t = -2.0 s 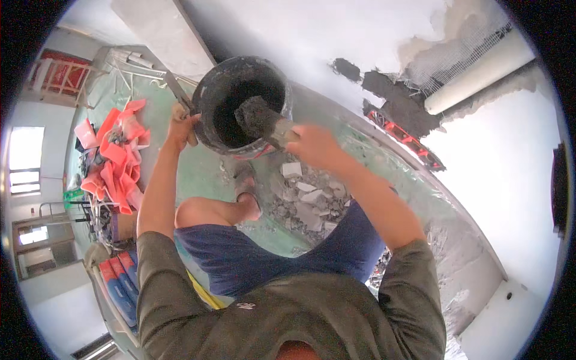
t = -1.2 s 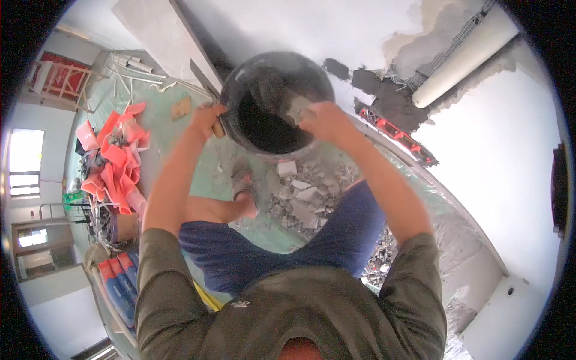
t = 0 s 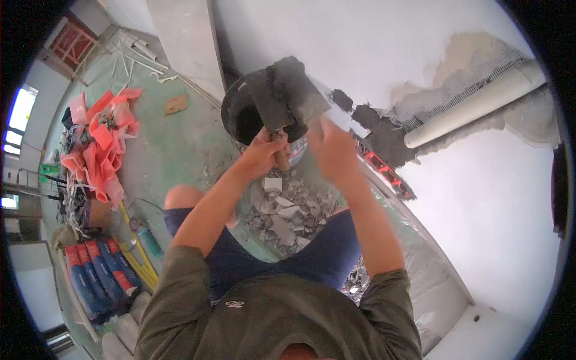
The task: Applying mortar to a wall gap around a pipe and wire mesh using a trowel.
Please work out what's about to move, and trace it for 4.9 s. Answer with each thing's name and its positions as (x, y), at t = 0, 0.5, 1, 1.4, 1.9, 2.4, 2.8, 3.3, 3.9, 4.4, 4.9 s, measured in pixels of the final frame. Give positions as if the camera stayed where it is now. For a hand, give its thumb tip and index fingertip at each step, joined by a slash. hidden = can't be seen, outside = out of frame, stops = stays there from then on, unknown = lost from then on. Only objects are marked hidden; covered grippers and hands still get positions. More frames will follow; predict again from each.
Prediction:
narrow trowel with wooden handle: (309, 103) (297, 118) (289, 103) (288, 132) (286, 140) (345, 166) (373, 184) (420, 192) (426, 179) (421, 164) (425, 155)
wide trowel with wooden handle: (273, 110) (272, 105) (259, 97) (248, 96) (255, 98) (276, 107) (331, 145) (380, 156) (392, 146) stops
left hand: (285, 141)/(282, 132) (285, 131)/(284, 124) (271, 123)/(267, 116) (260, 123)/(256, 117) (262, 133)/(259, 125) (273, 136)/(279, 134) (338, 171)/(342, 169) (384, 186)/(389, 182) (403, 164)/(403, 159) (405, 165)/(404, 162) (403, 169)/(400, 164)
right hand: (311, 134)/(318, 131) (300, 156)/(305, 132) (295, 149)/(298, 120) (295, 169)/(301, 147) (317, 151)/(301, 156) (358, 202)/(348, 196) (346, 211)/(347, 203) (393, 207)/(393, 206) (423, 202)/(430, 196) (417, 187)/(421, 189) (420, 178)/(426, 178)

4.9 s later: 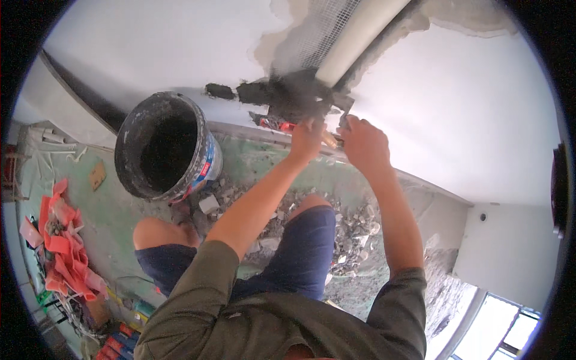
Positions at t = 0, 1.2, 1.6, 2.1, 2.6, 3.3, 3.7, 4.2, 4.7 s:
narrow trowel with wooden handle: (339, 101) (330, 98) (342, 108) (355, 115) (345, 104) (337, 118) (349, 127) (310, 144) (170, 128)
wide trowel with wooden handle: (302, 103) (298, 104) (299, 104) (299, 105) (299, 104) (286, 120) (248, 151) (150, 119) (74, 148)
left hand: (324, 125)/(319, 121) (321, 126)/(313, 125) (323, 124)/(319, 123) (320, 124)/(315, 117) (322, 121)/(317, 117) (302, 150)/(300, 148) (260, 181)/(263, 175) (163, 158)/(162, 158) (93, 162)/(93, 155)
right hand: (344, 131)/(352, 126) (339, 127)/(345, 119) (348, 138)/(355, 130) (367, 147)/(368, 137) (352, 131)/(359, 127) (344, 147)/(351, 139) (351, 159)/(360, 154) (328, 175)/(336, 165) (203, 134)/(202, 126)

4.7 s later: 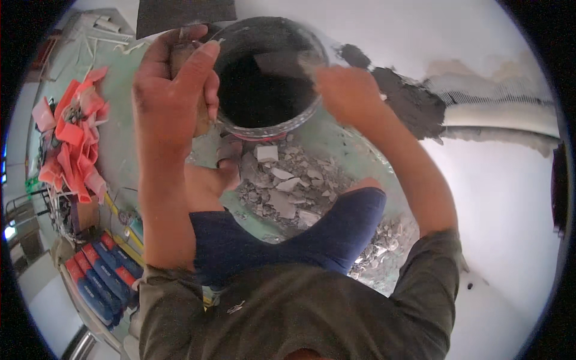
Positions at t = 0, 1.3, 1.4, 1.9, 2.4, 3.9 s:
narrow trowel with wooden handle: (292, 64) hidden hidden (257, 89) (287, 47) (357, 130)
wide trowel with wooden handle: (186, 13) (118, 54) (120, 51) (116, 53) (171, 44) (305, 47)
left hand: (214, 47)/(208, 39) (130, 72)/(136, 66) (133, 70)/(138, 65) (135, 69)/(141, 67) (186, 74)/(189, 71) (282, 92)/(297, 89)
right hand: (330, 91)/(328, 82) (265, 98)/(262, 96) (264, 99)/(261, 97) (274, 91)/(277, 81) (321, 69)/(331, 69) (383, 164)/(362, 164)

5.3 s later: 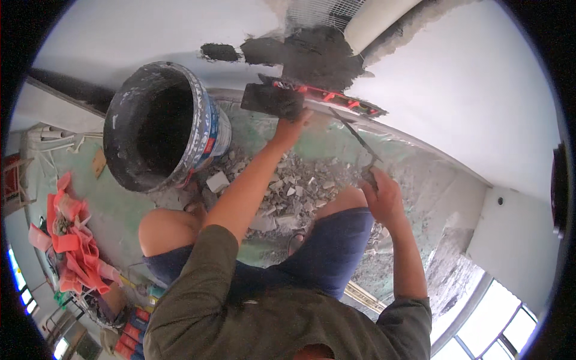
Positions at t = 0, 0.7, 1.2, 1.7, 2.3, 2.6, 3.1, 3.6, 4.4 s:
narrow trowel with wooden handle: (363, 144) (346, 116) (341, 97) (339, 93) (332, 106) (338, 93) (338, 109) (332, 86) (341, 125)
wide trowel with wooden handle: (279, 103) (293, 97) (282, 95) (292, 95) (289, 95) (296, 96) (298, 96) (293, 94) (280, 118)
left hand: (308, 112)/(309, 109) (318, 111)/(318, 106) (316, 109)/(316, 103) (322, 106)/(322, 104) (320, 109)/(318, 102) (323, 110)/(321, 105) (323, 114)/(320, 105) (318, 111)/(316, 104) (296, 145)/(290, 138)
right hand: (363, 182)/(370, 170) (351, 134)/(357, 128) (351, 120)/(356, 115) (347, 114)/(352, 104) (342, 131)/(349, 122) (344, 113)/(351, 104) (344, 132)/(351, 121) (344, 112)/(351, 104) (339, 164)/(340, 156)

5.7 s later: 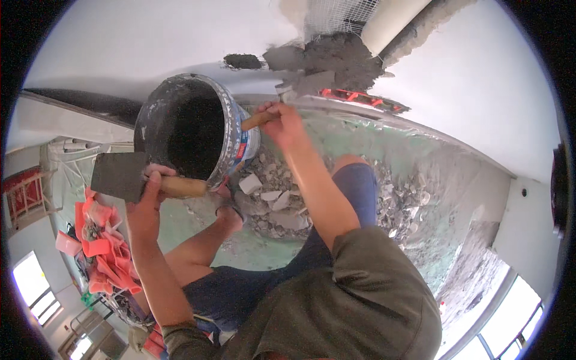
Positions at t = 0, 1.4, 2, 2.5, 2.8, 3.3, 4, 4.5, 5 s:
mortar bucket with blue label: (194, 133) (178, 153) stops
narrow trowel with wooden handle: (299, 88) (278, 87) (316, 93) (278, 87) (276, 104) (299, 87) (261, 99) (292, 124) (295, 102)
wide trowel with wooden handle: (131, 178) (122, 193) (103, 219) (123, 214) (132, 208) (129, 217) (130, 212) (145, 189) (155, 181)
left hand: (155, 174)/(160, 170) (130, 196)/(130, 186) (116, 217)/(104, 198) (135, 210)/(125, 194) (140, 197)/(132, 180) (138, 215)/(128, 195) (138, 211)/(129, 194) (159, 186)/(152, 166) (167, 190)/(159, 169)
right hand: (272, 108)/(274, 105) (252, 104)/(256, 103) (284, 106)/(285, 105) (255, 112)/(256, 113) (258, 132)/(258, 131) (274, 105)/(276, 104) (245, 131)/(248, 129) (283, 160)/(282, 155) (279, 130)/(281, 129)

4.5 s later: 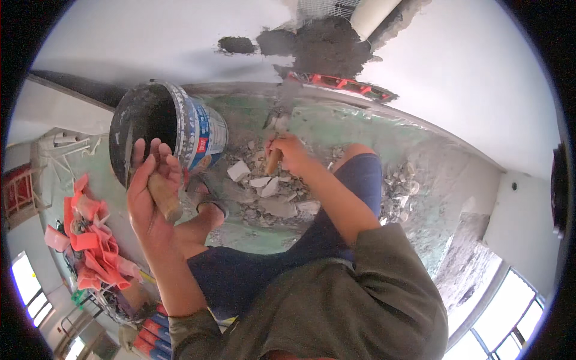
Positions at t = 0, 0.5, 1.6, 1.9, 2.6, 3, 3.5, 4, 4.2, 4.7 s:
narrow trowel with wooden handle: (282, 110) (286, 88) (344, 94) (336, 89) (351, 104) (349, 85) (368, 93) (339, 88) (347, 87) (360, 91)
wide trowel with wooden handle: (135, 162) (146, 152) (162, 149) (164, 154) (168, 145) (173, 139) (177, 135) (177, 137) (174, 137) (178, 134)
left hand: (149, 159)/(143, 139) (157, 162)/(150, 141) (176, 161)/(173, 141) (178, 167)/(174, 151) (182, 163)/(178, 145) (189, 157)/(185, 138) (193, 152)/(191, 134) (193, 153)/(191, 135) (190, 153)/(188, 134) (194, 149)/(192, 129)
right hand: (272, 144)/(271, 140) (269, 115)/(271, 114) (352, 121)/(357, 113) (330, 113)/(336, 107) (352, 129)/(359, 120) (355, 104)/(361, 101) (371, 113)/(379, 112) (343, 111)/(349, 105) (350, 112)/(357, 107) (363, 113)/(370, 109)

